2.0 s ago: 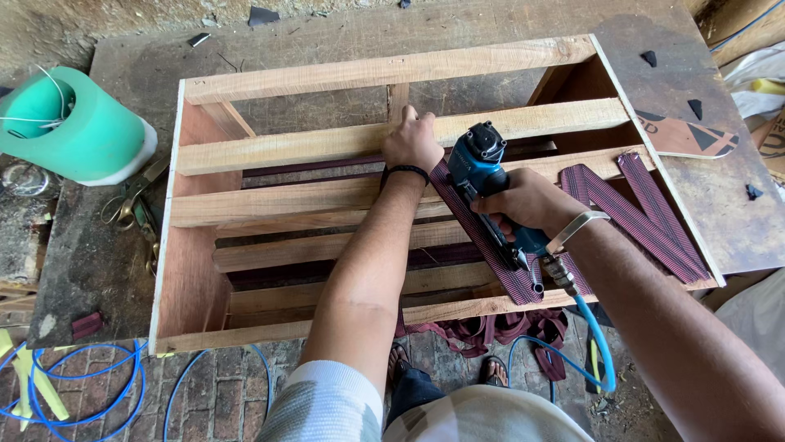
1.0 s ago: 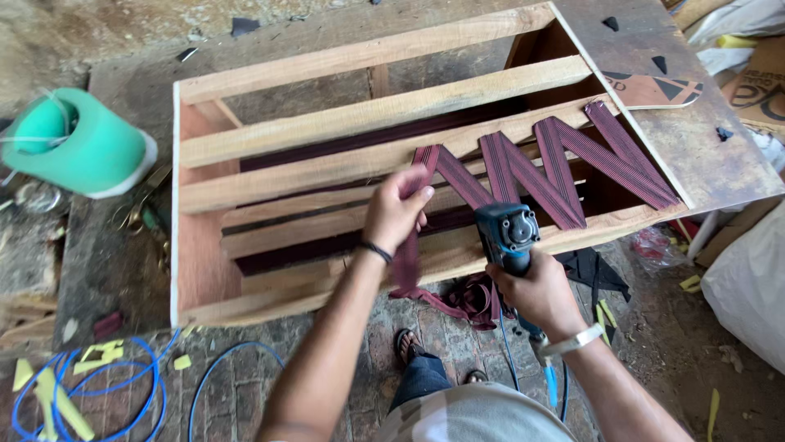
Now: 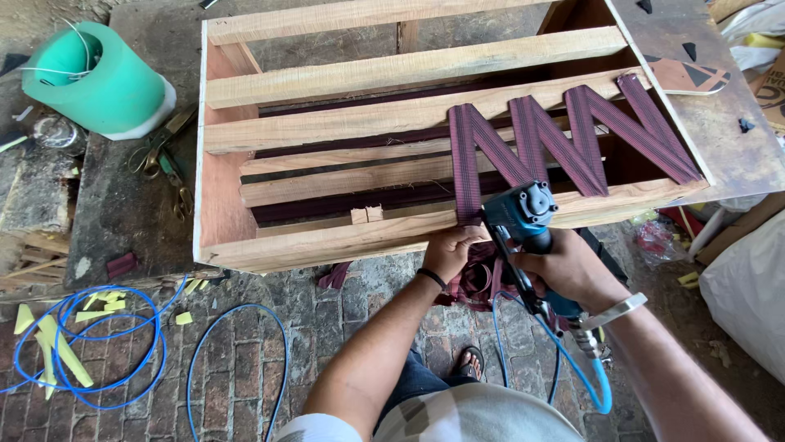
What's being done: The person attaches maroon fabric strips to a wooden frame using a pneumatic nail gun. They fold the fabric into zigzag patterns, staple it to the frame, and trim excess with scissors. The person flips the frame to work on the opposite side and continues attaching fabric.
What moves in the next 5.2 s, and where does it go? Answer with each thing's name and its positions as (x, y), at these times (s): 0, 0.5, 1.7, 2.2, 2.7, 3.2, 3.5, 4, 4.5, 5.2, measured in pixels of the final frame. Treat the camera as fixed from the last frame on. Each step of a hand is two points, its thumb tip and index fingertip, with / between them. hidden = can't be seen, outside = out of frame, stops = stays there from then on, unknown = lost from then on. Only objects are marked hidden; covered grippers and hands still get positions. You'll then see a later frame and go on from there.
blue pneumatic staple gun: (527, 239) (524, 240) (533, 243) (614, 258) (613, 295) (652, 316) (624, 324) (593, 301) (527, 247) (519, 235)
maroon striped fabric strip: (466, 172) (475, 174) (474, 173) (466, 175) (495, 164) (495, 164) (495, 164) (495, 164) (460, 178) (464, 185)
left hand: (476, 235)/(482, 235) (483, 238)/(489, 237) (482, 234)/(488, 233) (476, 270)/(468, 244) (543, 315)/(555, 251) (588, 390)/(583, 334) (585, 351)/(584, 329) (520, 299)/(550, 311) (466, 250)/(449, 241) (458, 260)/(457, 258)
right hand: (512, 260)/(524, 269) (510, 263)/(521, 272) (516, 259)/(525, 262) (597, 275)/(578, 254) (598, 316)/(567, 282) (656, 322)/(641, 325) (625, 344)/(599, 321) (603, 325)/(566, 298) (510, 264)/(522, 263) (506, 253)/(525, 261)

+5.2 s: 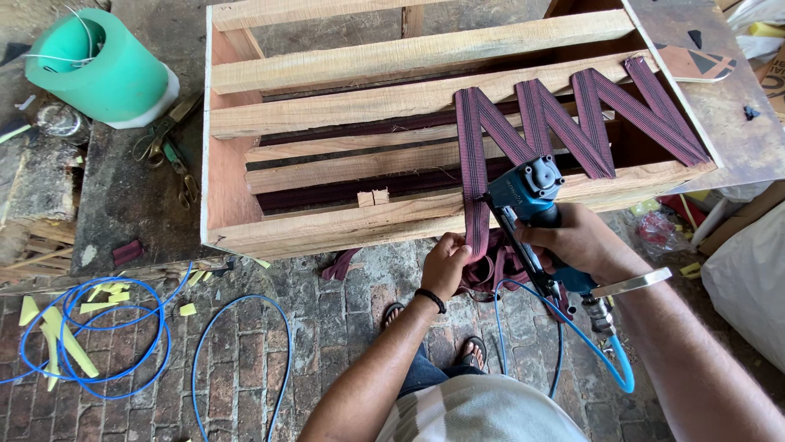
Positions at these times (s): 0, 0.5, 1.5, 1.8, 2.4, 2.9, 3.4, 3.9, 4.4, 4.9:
blue pneumatic staple gun: (531, 219) (538, 145) (550, 161) (465, 108) (441, 97) (486, 196) (476, 205) (466, 232) (457, 239) (449, 112)
maroon striped fabric strip: (473, 172) (468, 180) (448, 164) (442, 160) (445, 155) (449, 145) (417, 156) (420, 160) (442, 163) (434, 172)
left hand: (467, 247)/(466, 246) (446, 258)/(456, 266) (407, 72)/(414, 70) (405, 75)/(409, 72) (433, 67)/(415, 68) (408, 90)/(411, 76) (426, 225)/(434, 220) (431, 233)/(437, 226) (446, 241)/(439, 249) (441, 239)/(448, 232)
right hand: (519, 237)/(537, 244) (522, 164)/(534, 170) (535, 184)/(551, 179) (454, 132)/(464, 140) (428, 115)/(438, 125) (464, 212)/(479, 229) (453, 217)/(467, 225) (454, 250)/(465, 261) (439, 256)/(451, 271) (433, 121)/(444, 130)

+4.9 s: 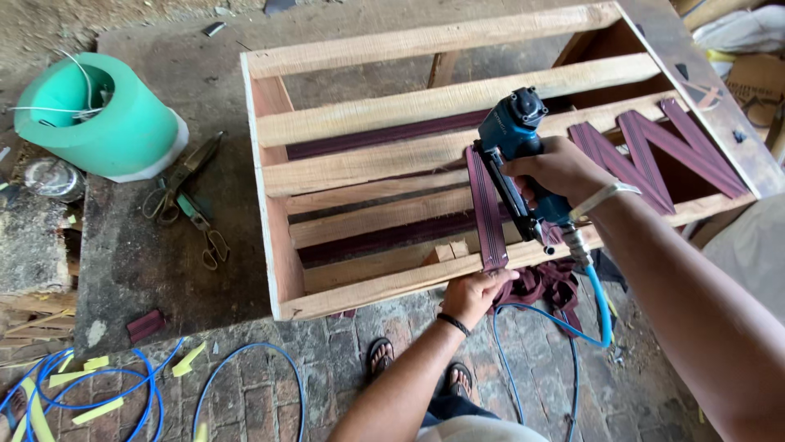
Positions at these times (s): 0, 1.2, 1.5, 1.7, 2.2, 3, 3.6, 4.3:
blue pneumatic staple gun: (521, 160) (529, 194) (529, 199) (529, 198) (504, 196) (440, 153) (521, 226) (528, 263)
maroon striped fabric strip: (487, 211) (486, 210) (442, 220) (423, 193) (435, 203) (420, 181) (434, 204) (445, 192)
left hand: (504, 280)/(514, 273) (411, 317)/(422, 297) (354, 157)/(366, 175) (359, 101)/(363, 103) (379, 109)/(385, 99) (388, 108)/(386, 113) (384, 106)/(383, 104) (385, 113)/(390, 94)
right hand: (504, 169)/(516, 177) (514, 216)/(529, 227) (516, 217)/(533, 227) (524, 222)/(532, 228) (490, 212)/(505, 227) (424, 171)/(436, 181) (499, 240)/(514, 257) (504, 276)/(511, 285)

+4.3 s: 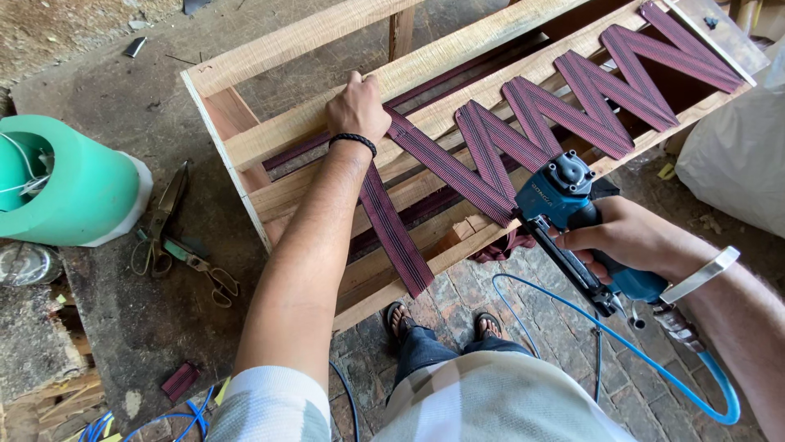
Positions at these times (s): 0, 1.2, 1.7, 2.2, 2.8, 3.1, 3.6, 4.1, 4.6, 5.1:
blue pneumatic staple gun: (574, 223) (538, 272) (518, 290) (518, 240) (495, 202) (513, 212) (390, 186) (359, 187) (462, 269) (474, 283)
maroon striped fabric strip: (451, 172) (433, 208) (437, 196) (432, 212) (420, 246) (390, 211) (378, 208) (356, 200) (385, 199) (388, 245)
left hand: (368, 111)/(366, 90) (464, 277)/(477, 280) (469, 278)/(481, 283) (476, 279)/(483, 279) (313, 240)/(337, 246) (295, 149)/(288, 143) (298, 143)/(290, 145) (305, 141)/(301, 140) (318, 179)/(283, 141) (429, 319)/(442, 311)
right hand: (555, 243)/(563, 249) (533, 294)/(550, 303) (517, 317)/(529, 324) (507, 262)/(522, 267) (494, 224)/(506, 228) (510, 233)/(526, 240) (377, 208)/(385, 207) (348, 207)/(363, 214) (445, 295)/(461, 301) (455, 304)/(467, 305)

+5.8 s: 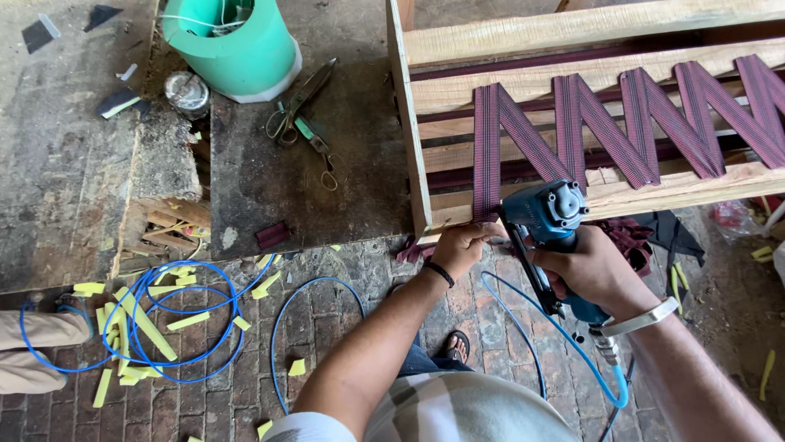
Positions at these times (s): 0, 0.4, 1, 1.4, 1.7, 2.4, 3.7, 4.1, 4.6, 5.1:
blue pneumatic staple gun: (549, 239) (529, 239) (543, 165) (532, 168) (528, 166) (459, 94) (463, 94) (531, 198) (519, 214) (528, 240)
maroon striped fabric strip: (487, 157) (491, 150) (487, 166) (434, 163) (439, 167) (447, 168) (457, 167) (464, 169) (428, 137) (422, 140)
left hand: (493, 237)/(502, 235) (492, 237)/(496, 235) (407, 244)/(407, 226) (390, 55)/(396, 53) (402, 54)/(421, 34) (415, 60)/(412, 54) (424, 59)/(416, 56) (414, 68)/(411, 62) (409, 145)/(381, 111) (420, 172)/(433, 166)
right hand: (530, 259)/(541, 267) (511, 258)/(522, 266) (525, 177)/(544, 192) (522, 185)/(538, 200) (516, 179)/(537, 203) (439, 107)/(453, 119) (445, 106)/(458, 117) (504, 206)/(523, 230) (492, 223)/(515, 245) (504, 252)/(518, 267)

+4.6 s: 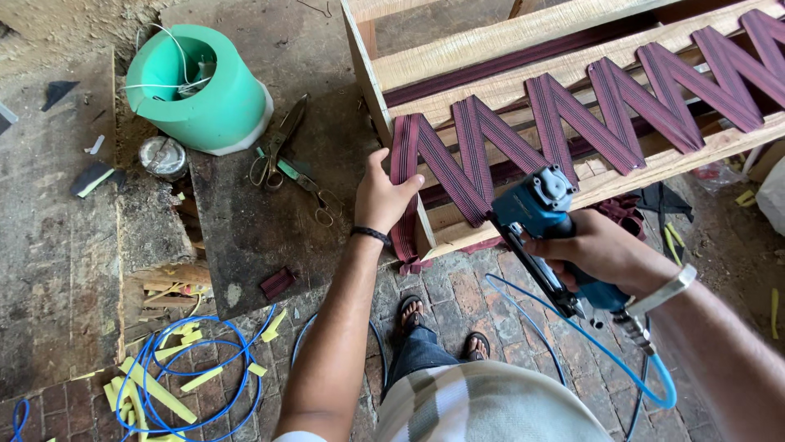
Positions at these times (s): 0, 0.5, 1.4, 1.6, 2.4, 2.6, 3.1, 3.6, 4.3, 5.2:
blue pneumatic staple gun: (549, 233) (561, 254) (560, 253) (555, 260) (525, 266) (526, 237) (486, 115) (482, 120) (566, 76) (568, 91)
maroon striped fabric strip: (429, 160) (426, 170) (447, 191) (446, 189) (451, 182) (453, 179) (470, 189) (473, 190) (496, 168) (496, 168)
brass-handled scissors: (304, 187) (304, 187) (304, 187) (304, 187) (304, 187) (304, 187) (304, 187) (304, 187) (304, 187) (377, 228)
left hand: (418, 178)/(382, 149) (437, 205)/(449, 197) (473, 261)/(485, 267) (474, 259)/(487, 264) (480, 262)/(492, 269) (481, 259)/(495, 265) (494, 262)/(509, 267) (500, 261)/(515, 269) (357, 244)/(355, 238) (377, 238)/(378, 244)
right hand: (525, 247)/(553, 266) (540, 270)/(556, 282) (545, 276)/(555, 268) (542, 291)/(553, 283) (515, 294)/(516, 291) (518, 265)/(531, 267) (471, 135)/(485, 142) (472, 139)/(487, 146) (550, 115)/(562, 74) (539, 134)/(560, 79)

